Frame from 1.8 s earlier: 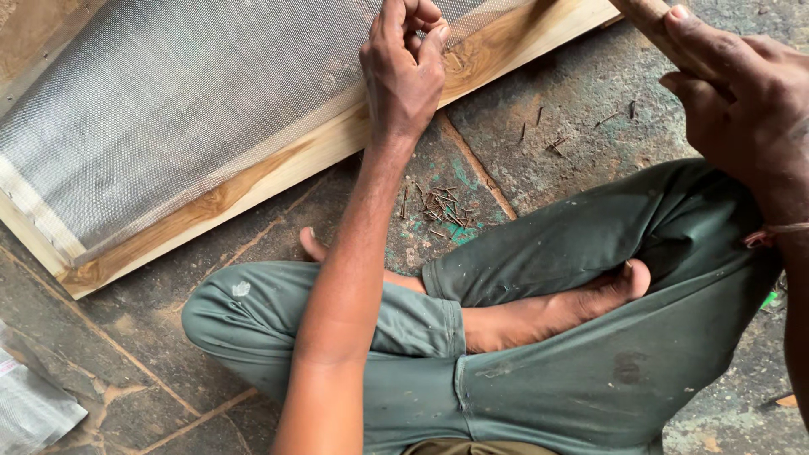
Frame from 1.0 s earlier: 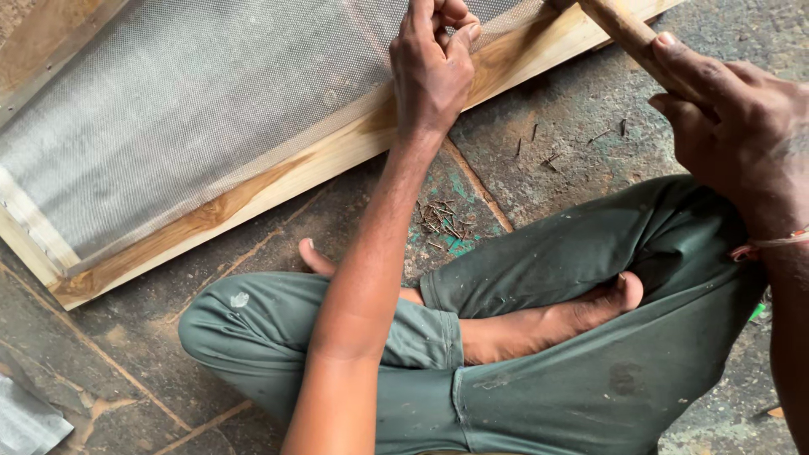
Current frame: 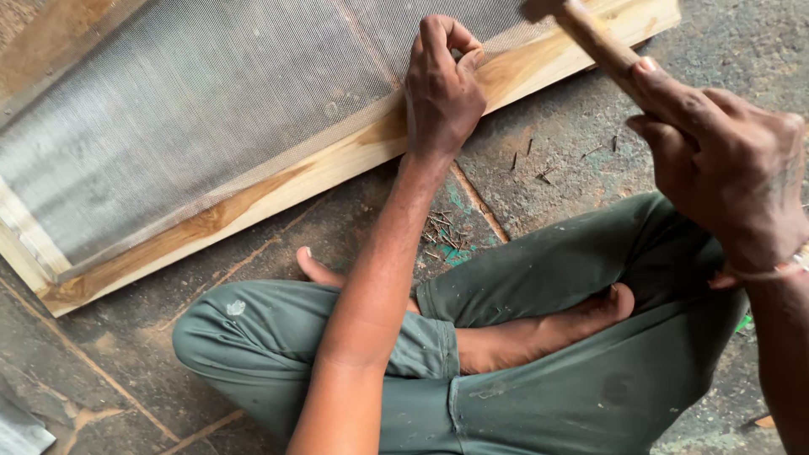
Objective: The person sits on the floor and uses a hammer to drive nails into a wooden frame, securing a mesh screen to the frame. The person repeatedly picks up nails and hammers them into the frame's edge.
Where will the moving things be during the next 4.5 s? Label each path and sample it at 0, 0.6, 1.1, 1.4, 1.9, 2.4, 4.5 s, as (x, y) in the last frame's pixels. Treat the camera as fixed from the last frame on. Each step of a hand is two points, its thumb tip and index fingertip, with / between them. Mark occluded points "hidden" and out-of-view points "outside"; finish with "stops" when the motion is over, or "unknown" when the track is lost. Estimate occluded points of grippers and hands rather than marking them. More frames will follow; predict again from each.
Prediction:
wooden-handled hammer: (628, 72) (558, 88) (544, 85) (542, 83) (551, 69) (532, 47) hidden
small metal nail: (478, 53) (462, 52) (456, 62) (456, 62) (456, 62) hidden hidden
left hand: (472, 43)/(461, 41) (465, 46)/(454, 33) (440, 44)/(414, 17) (431, 49)/(406, 16) (430, 49)/(408, 18) (424, 48)/(402, 20) (430, 245)/(431, 239)
right hand: (634, 118)/(638, 72) (577, 134)/(567, 86) (572, 132)/(563, 87) (563, 133)/(556, 86) (575, 110)/(556, 70) (573, 81)/(532, 39) (604, 160)/(617, 153)

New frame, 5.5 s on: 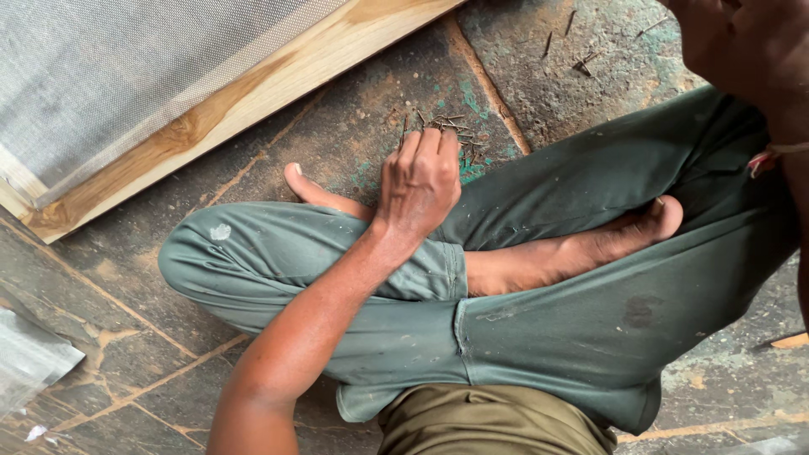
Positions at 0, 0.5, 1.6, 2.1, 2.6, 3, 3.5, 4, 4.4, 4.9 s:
small metal nail: hidden (435, 147) hidden hidden outside outside outside outside outside outside
left hand: (450, 147)/(446, 151) (449, 139)/(443, 140) (376, 132)/(367, 129) (367, 78)/(365, 87) outside outside outside outside outside outside

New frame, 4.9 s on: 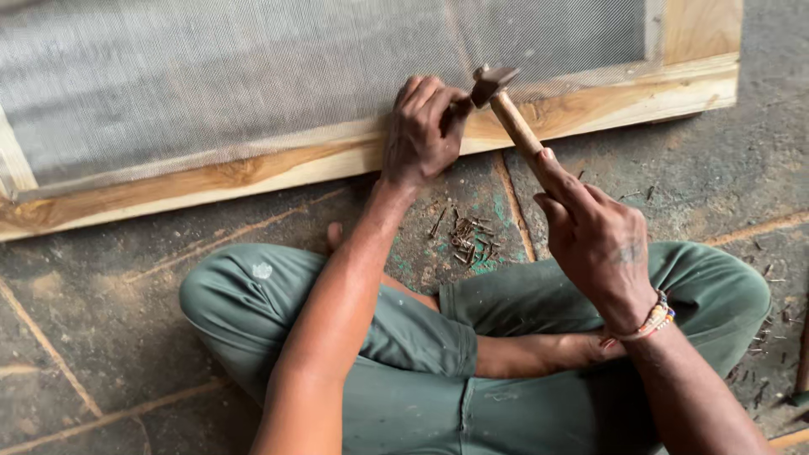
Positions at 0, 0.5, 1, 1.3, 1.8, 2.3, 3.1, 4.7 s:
wooden-handled hammer: (535, 152) (532, 151) (531, 146) (513, 159) (528, 152) (531, 157) hidden hidden
left hand: (466, 102)/(459, 102) (436, 97)/(440, 78) (430, 97)/(436, 71) (425, 97)/(430, 70) (420, 90)/(429, 69) unknown
right hand: (545, 198)/(548, 153) (531, 197)/(536, 161) (530, 197)/(545, 157) (529, 201)/(528, 156) (543, 183)/(539, 153) (544, 193)/(540, 165) (566, 208)/(572, 212) unknown

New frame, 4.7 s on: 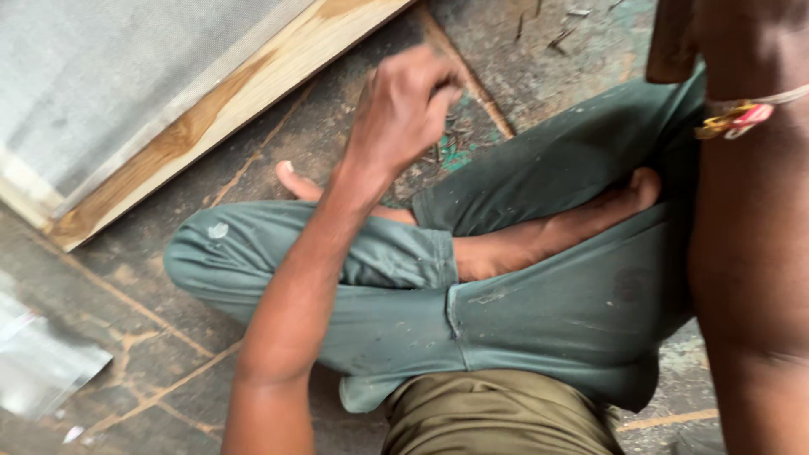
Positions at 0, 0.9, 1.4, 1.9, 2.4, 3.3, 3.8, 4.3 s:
wooden-handled hammer: hidden hidden outside outside outside outside (310, 11) (294, 6)
left hand: (453, 91)/(457, 82) (379, 137)/(373, 140) outside outside outside outside outside outside

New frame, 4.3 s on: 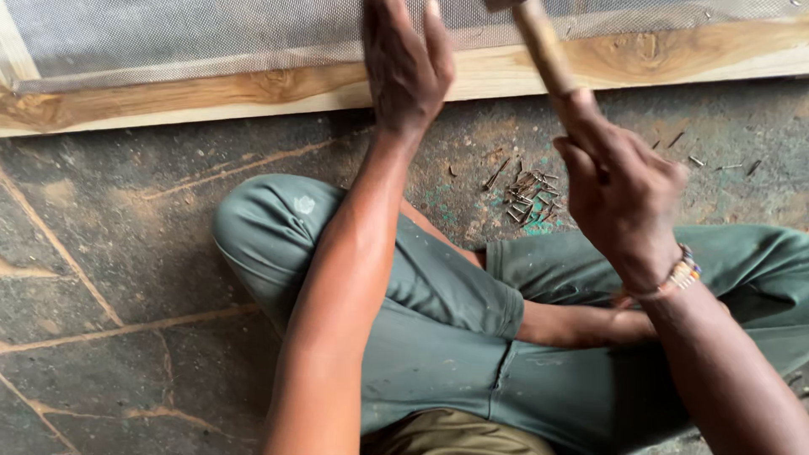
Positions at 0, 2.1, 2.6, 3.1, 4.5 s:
wooden-handled hammer: (562, 86) (637, 194) (715, 240) (715, 228) (511, 139)
right hand: (565, 138)/(578, 97) (622, 236)/(655, 182) (714, 240)/(742, 201) (705, 239)/(738, 197) (506, 192)/(533, 143)

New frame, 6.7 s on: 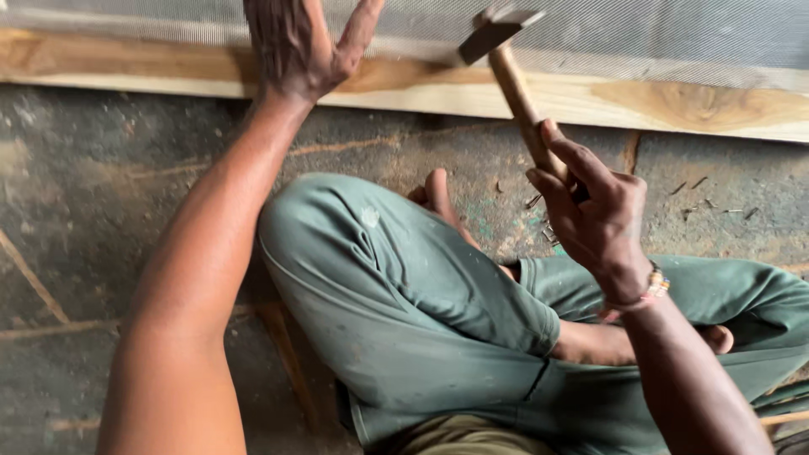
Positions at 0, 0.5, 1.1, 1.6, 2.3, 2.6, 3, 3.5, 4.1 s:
wooden-handled hammer: (532, 129) (529, 120) (542, 144) (528, 267) (518, 274) stops
wooden frame with mesh screen: (417, 25) (417, 25) (417, 25) (417, 25) (417, 25) outside outside (577, 12) (577, 12)
right hand: (537, 170)/(557, 133) (551, 158)/(560, 127) (547, 197)/(562, 150) (531, 290)/(527, 243) (641, 229)/(632, 207) outside outside outside (612, 239)/(612, 231)

